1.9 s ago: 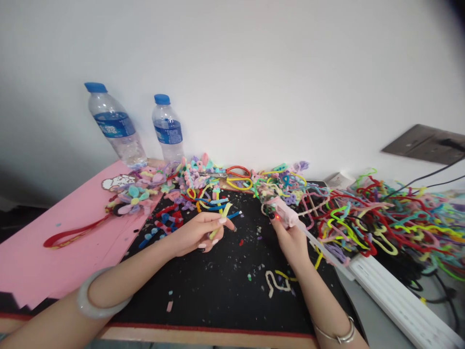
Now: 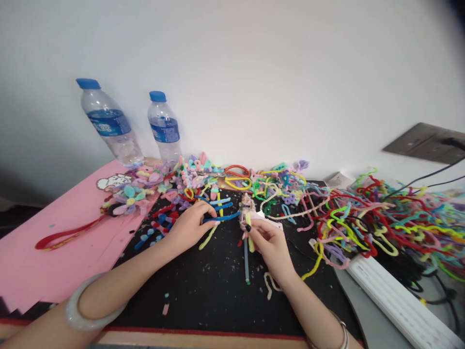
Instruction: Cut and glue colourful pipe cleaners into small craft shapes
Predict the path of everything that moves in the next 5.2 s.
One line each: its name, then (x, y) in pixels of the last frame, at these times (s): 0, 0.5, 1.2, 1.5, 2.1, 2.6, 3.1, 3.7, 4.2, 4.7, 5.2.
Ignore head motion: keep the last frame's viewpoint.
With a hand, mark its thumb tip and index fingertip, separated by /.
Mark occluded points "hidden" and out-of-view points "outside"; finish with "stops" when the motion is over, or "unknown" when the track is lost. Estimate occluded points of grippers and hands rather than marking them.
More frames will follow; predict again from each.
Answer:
short pale yellow pipe cleaner: (250, 233) (244, 231) (244, 236) (244, 236) (244, 237) (244, 238) (244, 254) (244, 259) (245, 261) stops
blue and yellow pipe cleaner craft: (220, 208) (225, 208) (227, 211) (227, 212) (228, 212) (229, 212) (232, 222) (233, 226) stops
left hand: (217, 221)/(215, 219) (224, 221)/(217, 219) (227, 228)/(218, 225) (226, 229)/(218, 226) (227, 225)/(221, 224) (225, 227)/(219, 227) (227, 233)/(222, 232) (228, 238)/(223, 237) stops
right hand: (248, 227)/(242, 225) (242, 231)/(244, 231) (240, 234)/(241, 233) (240, 235)/(242, 234) (240, 235)/(241, 234) (240, 236)/(240, 235) (239, 237)/(238, 232) (240, 241)/(238, 237) (240, 245)/(238, 239) stops

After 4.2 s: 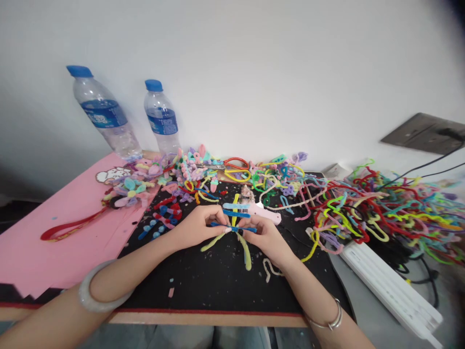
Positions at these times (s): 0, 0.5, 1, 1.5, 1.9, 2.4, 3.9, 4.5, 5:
short pale yellow pipe cleaner: (245, 248) (247, 249) (248, 249) (249, 248) (248, 248) (237, 227) (229, 220) (229, 220) (227, 215)
blue and yellow pipe cleaner craft: (235, 216) (235, 217) (234, 216) (234, 216) (234, 215) (225, 204) (217, 198) stops
left hand: (229, 229)/(224, 228) (229, 230)/(224, 229) (228, 229)/(223, 228) (229, 230)/(224, 228) (229, 228)/(224, 227) (222, 217)/(218, 218) (212, 207)/(212, 208) (212, 206)/(213, 203) (218, 202)/(218, 208)
right hand: (240, 233)/(238, 228) (241, 235)/(239, 229) (241, 234)/(239, 228) (244, 235)/(240, 231) (242, 234)/(239, 229) (256, 214)/(252, 211) (256, 210)/(254, 217) stops

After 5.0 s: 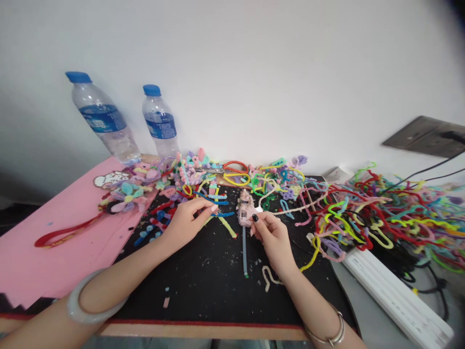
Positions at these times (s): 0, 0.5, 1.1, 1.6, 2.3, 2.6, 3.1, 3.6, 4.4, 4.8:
left hand: (215, 207)/(216, 214) (229, 229)/(236, 238) (225, 244)/(242, 224) (225, 227)/(229, 231) (231, 230)/(231, 237) (230, 230)/(233, 241) (230, 231)/(235, 242) (232, 233)/(236, 241) (229, 233)/(240, 238) (228, 232)/(235, 242)
right hand: (254, 216)/(252, 225) (243, 231)/(234, 228) (248, 228)/(238, 224) (250, 224)/(242, 217) (240, 235)/(231, 237) (240, 235)/(230, 241) (239, 235)/(234, 244) (240, 238)/(235, 245) (246, 232)/(242, 233) (244, 233)/(234, 235)

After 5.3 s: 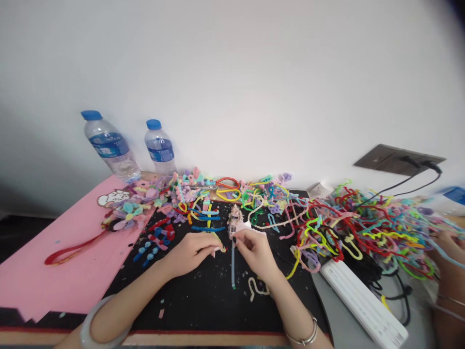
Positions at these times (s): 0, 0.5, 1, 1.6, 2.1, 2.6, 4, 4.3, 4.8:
left hand: (216, 245)/(222, 251) (221, 251)/(216, 257) (211, 235)/(201, 250) (192, 216)/(186, 236) (197, 219)/(189, 237) (196, 219)/(187, 238) (193, 217)/(187, 233) (194, 216)/(185, 231) (208, 263)/(210, 257)
right hand: (236, 240)/(232, 241) (217, 252)/(228, 258) (236, 238)/(240, 249) (298, 200)/(301, 195) (294, 207)/(306, 200) (298, 202)/(317, 195) (294, 195)/(315, 185) (307, 198)/(315, 188) (233, 260)/(233, 269)

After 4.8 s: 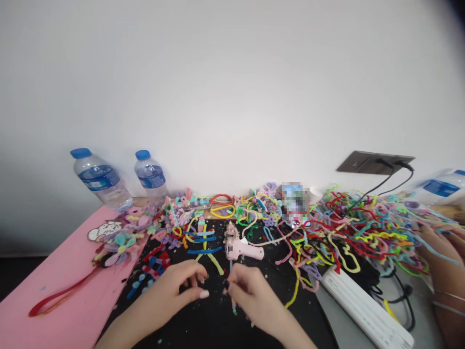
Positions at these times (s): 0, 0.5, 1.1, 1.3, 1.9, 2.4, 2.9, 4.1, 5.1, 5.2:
smartphone: (294, 204) (294, 204) (294, 204) (294, 204) (295, 201) (331, 216) (306, 225) stops
left hand: (205, 291)/(207, 284) (214, 311)/(189, 320) (216, 292)/(207, 316) (191, 281)/(193, 280) (204, 266)/(207, 260) (205, 260)/(210, 258) (200, 262)/(205, 261) (179, 252)/(181, 252) stops
right hand: (230, 284)/(231, 294) (205, 315)/(219, 314) (247, 292)/(255, 305) (302, 230)/(300, 226) (286, 194)/(302, 190) (313, 200)/(327, 206) (314, 215)/(317, 209) (301, 237)/(300, 219) (313, 237)/(314, 219) (316, 241)/(315, 224)

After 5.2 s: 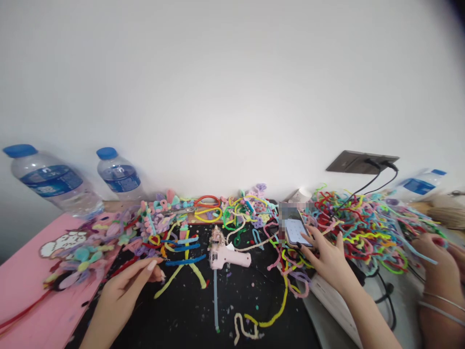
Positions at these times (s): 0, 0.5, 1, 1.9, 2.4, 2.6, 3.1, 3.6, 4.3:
left hand: (153, 267)/(158, 263) (152, 265)/(156, 260) (148, 264)/(153, 254) (150, 263)/(155, 254) stops
right hand: (304, 244)/(303, 226) (308, 242)/(305, 228) (319, 265)/(314, 252) (306, 249)/(306, 232) (299, 241)/(300, 224) (298, 239)/(298, 222) (303, 244)/(304, 226) (298, 237)/(300, 218) (302, 244)/(305, 222)

